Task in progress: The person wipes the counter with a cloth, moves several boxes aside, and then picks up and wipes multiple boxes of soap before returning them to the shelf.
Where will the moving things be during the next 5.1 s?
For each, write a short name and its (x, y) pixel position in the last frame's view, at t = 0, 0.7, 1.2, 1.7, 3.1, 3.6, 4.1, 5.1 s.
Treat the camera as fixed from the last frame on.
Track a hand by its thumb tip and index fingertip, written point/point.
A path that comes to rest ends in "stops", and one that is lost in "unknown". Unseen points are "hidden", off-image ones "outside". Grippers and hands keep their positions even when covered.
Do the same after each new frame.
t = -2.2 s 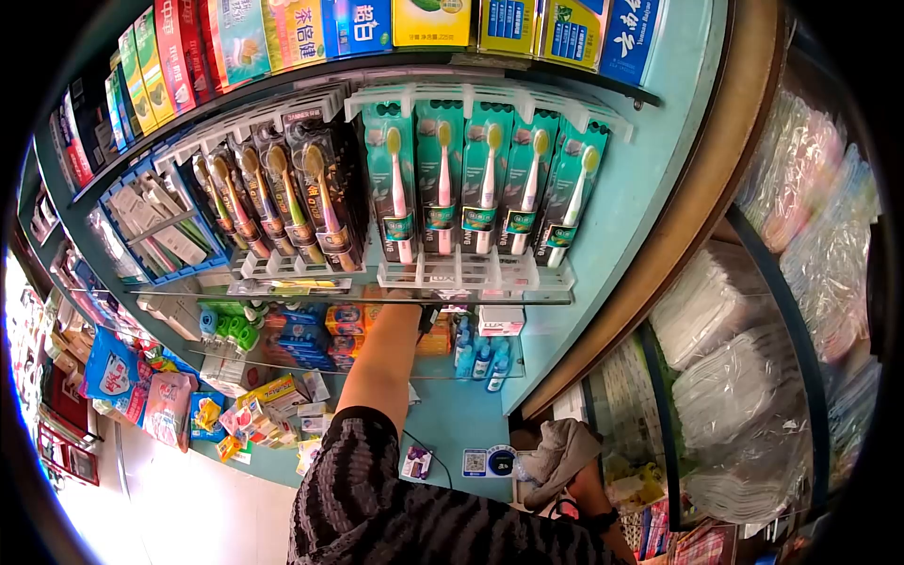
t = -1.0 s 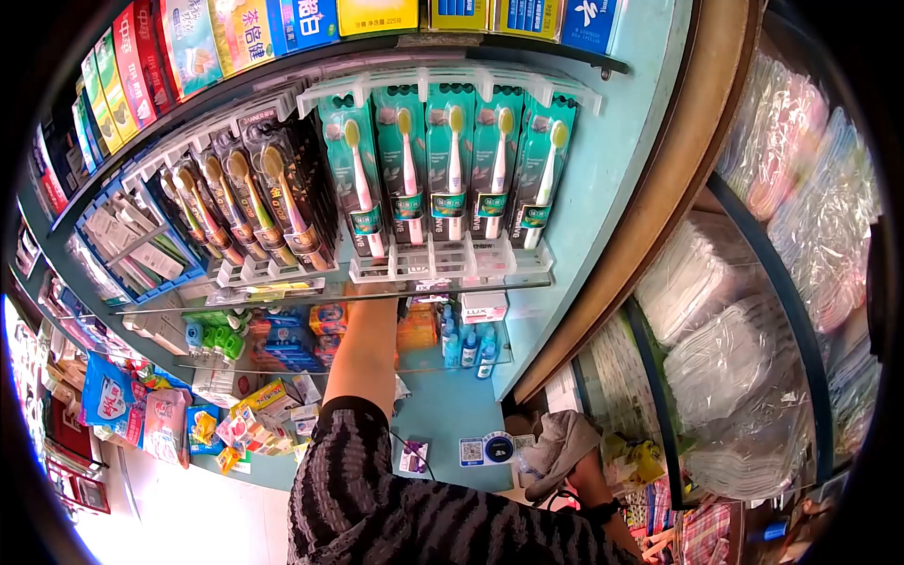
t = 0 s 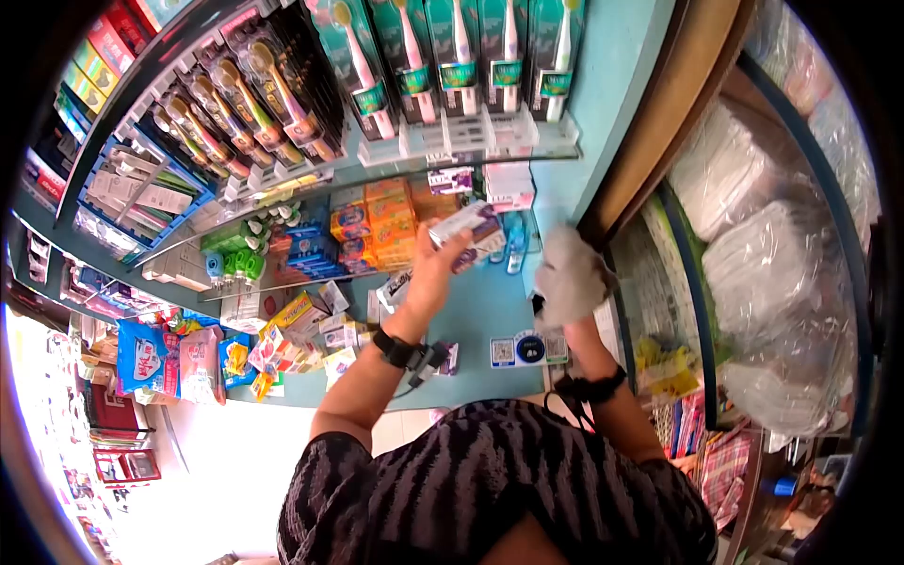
grey cleaning cloth: (571, 275) (526, 279) (504, 310) (508, 307) (512, 310) (512, 306) (499, 318) (572, 335)
purple and white LUX soap box: (469, 234) (465, 314) (453, 349) (454, 342) (460, 328) (466, 301) (444, 331) (414, 348)
left hand: (465, 231)/(453, 226) (470, 338)/(455, 289) (462, 351)/(461, 299) (458, 352)/(435, 312) (485, 363)/(435, 291) (466, 330)/(433, 294) (434, 332)/(439, 307) (438, 350)/(424, 340)
right hand: (538, 294)/(552, 273) (491, 283)/(490, 250) (477, 311)/(479, 273) (495, 299)/(483, 277) (498, 285)/(460, 273) (497, 281)/(473, 266) (486, 294)/(477, 275) (588, 296)/(572, 295)

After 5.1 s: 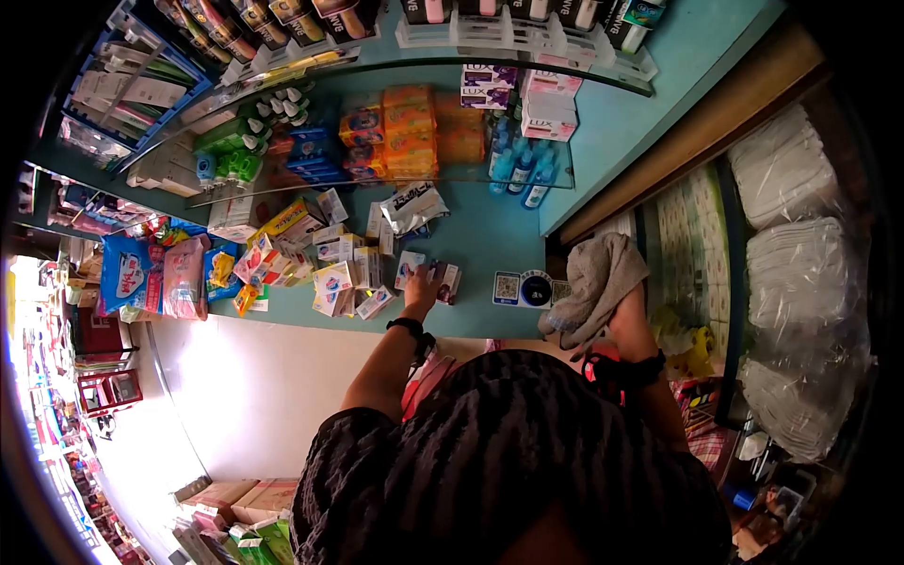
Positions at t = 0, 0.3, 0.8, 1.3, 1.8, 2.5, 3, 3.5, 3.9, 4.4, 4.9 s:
grey cleaning cloth: (596, 285) (599, 279) (605, 305) (601, 307) (603, 302) (605, 222) (548, 210) (564, 210) (554, 215) (548, 197) (563, 209)
purple and white LUX soap box: hidden hidden hidden hidden hidden (511, 150) (491, 221) (509, 210) (491, 227) (488, 197) (509, 225)
left hand: (440, 276)/(426, 263) (452, 185)/(440, 170) (462, 54)/(463, 44) (456, 42)/(455, 34) (447, 44)/(446, 35) (488, 161)/(489, 133) (501, 240)/(500, 198) (498, 222)/(492, 189) (491, 238)/(487, 207) (512, 218)/(487, 180) (492, 205)/(500, 188)
right hand: (622, 248)/(604, 243) (619, 246)/(603, 242) (603, 282)/(601, 280) (598, 305)/(614, 276) (605, 297)/(621, 285) (604, 232)/(609, 206) (538, 205)/(546, 177) (533, 205)/(541, 173) (514, 190)/(505, 176) (488, 200)/(506, 153) (533, 183)/(518, 167)

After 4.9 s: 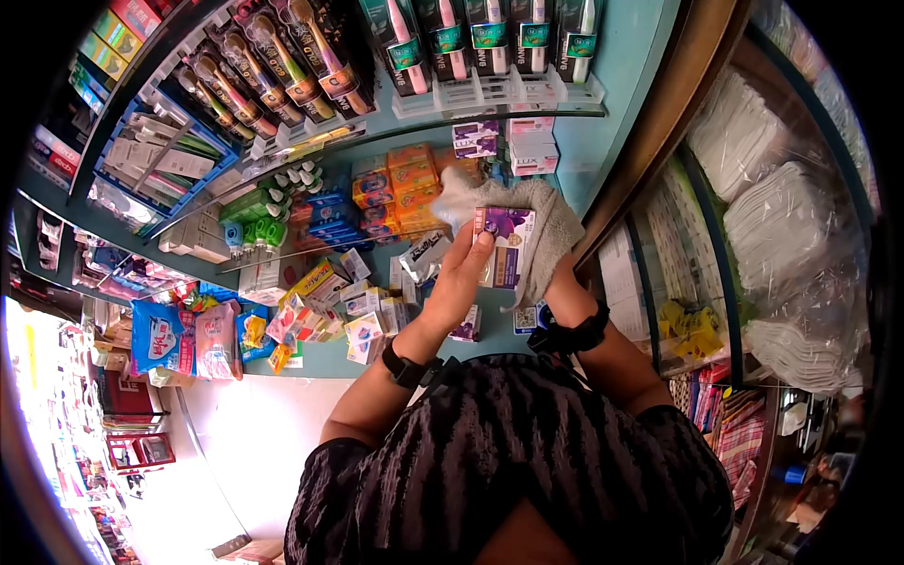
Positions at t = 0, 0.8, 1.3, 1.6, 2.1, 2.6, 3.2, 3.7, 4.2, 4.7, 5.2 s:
grey cleaning cloth: (548, 229) (536, 257) (543, 257) (539, 246) (572, 272) (590, 283) (595, 270) (618, 307) (628, 318) (602, 275) (596, 266)
purple and white LUX soap box: (503, 247) (493, 251) (492, 266) (479, 269) (441, 308) stops
purple and white LUX soap box: hidden hidden hidden hidden hidden hidden hidden hidden hidden (491, 205) (495, 252)
left hand: (487, 234)/(493, 221) (516, 268)/(477, 206) (485, 265)/(455, 229) (470, 265)/(462, 248) (431, 305)/(435, 309) (429, 312)/(432, 320) (442, 292)/(443, 287) (462, 132)/(453, 114) (474, 134)/(459, 108) (477, 220)/(467, 198) (480, 266)/(472, 239)
right hand: (520, 212)/(506, 202) (517, 236)/(490, 226) (508, 246)/(501, 236) (501, 247)/(501, 234) (575, 244)/(568, 242) (607, 255)/(597, 253) (599, 288)/(586, 267) (594, 312)/(593, 306) (608, 323)/(612, 313) (643, 265)/(609, 245) (591, 267)/(582, 244)

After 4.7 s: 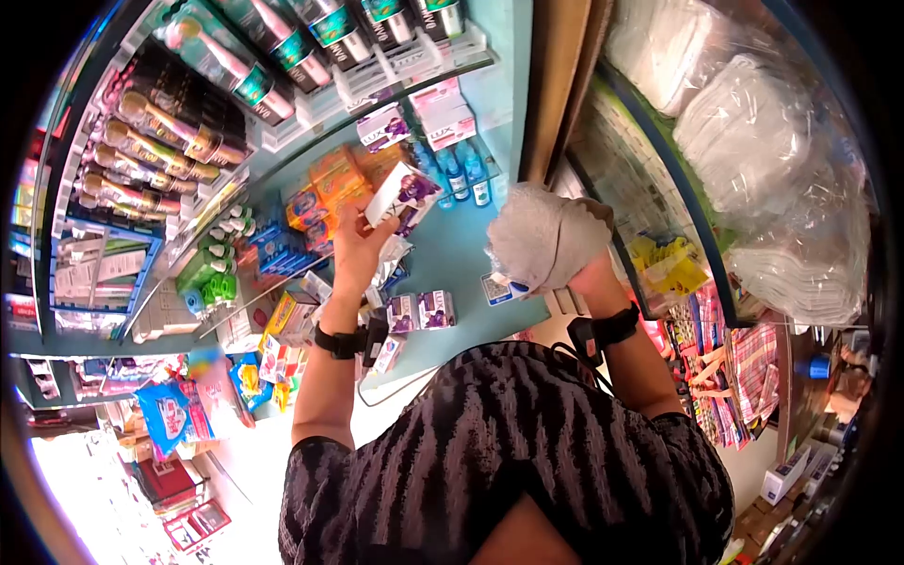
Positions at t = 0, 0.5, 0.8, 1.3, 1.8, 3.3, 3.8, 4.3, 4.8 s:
grey cleaning cloth: (545, 237) (537, 228) (508, 220) (503, 200) (510, 204) (476, 227) (479, 237) (486, 252) (507, 252)
purple and white LUX soap box: (404, 199) (414, 255) (418, 266) (477, 309) (492, 311) (439, 261) (453, 276) (449, 267) (446, 265)
left hand: (393, 221)/(378, 201) (401, 276)/(386, 248) (398, 285)/(388, 252) (460, 316)/(464, 276) (473, 313)/(480, 281) (459, 270)/(417, 229) (452, 286)/(441, 245) (463, 285)/(441, 237) (425, 263)/(390, 216)
right hand: (590, 214)/(545, 202) (531, 232)/(516, 208) (471, 245)/(466, 198) (476, 238)/(478, 214) (479, 223)/(484, 211) (460, 225)/(452, 196) (453, 258)/(443, 240) (474, 213)/(458, 206) (456, 252)/(447, 208)

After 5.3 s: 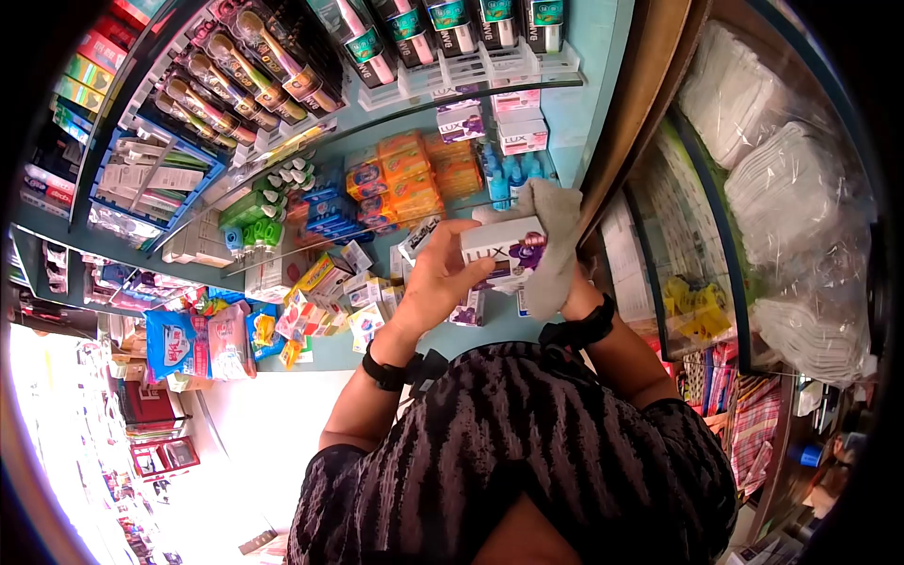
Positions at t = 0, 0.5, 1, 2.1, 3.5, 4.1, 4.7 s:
grey cleaning cloth: (554, 240) (548, 237) (528, 253) (521, 272) (610, 269) (567, 248) (546, 229)
purple and white LUX soap box: (503, 251) (507, 240) (469, 254) (430, 294) (450, 276) hidden hidden
left hand: (486, 256)/(477, 229) (512, 266)/(496, 225) (467, 248)/(479, 234) (438, 296)/(433, 287) (460, 111)/(450, 92) (511, 260)/(508, 222) (521, 278)/(520, 249)
right hand: (516, 223)/(516, 202) (508, 229)/(487, 204) (489, 244)/(497, 223) (516, 265)/(531, 220) (581, 267)/(589, 258) (537, 235)/(538, 219) (532, 242)/(533, 216)

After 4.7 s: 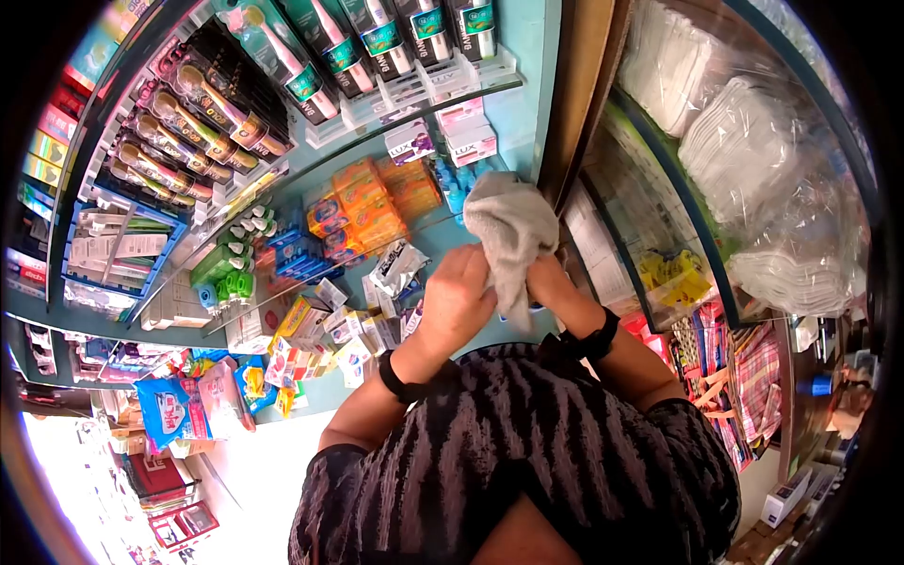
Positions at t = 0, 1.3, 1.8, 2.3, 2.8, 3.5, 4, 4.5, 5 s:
grey cleaning cloth: (510, 233) (536, 243) (535, 251) (533, 247) (522, 258) (526, 227) (523, 263) (518, 279) (553, 258)
purple and white LUX soap box: hidden (491, 247) (501, 269) (474, 235) (475, 254) (435, 275) (391, 315) (404, 319) (395, 307)
left hand: (495, 285)/(488, 258) (484, 257)/(464, 232) (484, 250)/(474, 236) (467, 242)/(452, 214) (447, 231)/(467, 220) (441, 252)/(466, 247) (403, 319)/(395, 313) (409, 306)/(402, 304) (383, 175)/(377, 167)
right hand: (499, 248)/(495, 223) (486, 238)/(486, 210) (487, 236)/(491, 219) (478, 246)/(483, 207) (505, 224)/(492, 206) (498, 223)/(493, 204) (491, 273)/(507, 251) (502, 275)/(521, 254) (524, 266)/(542, 242)

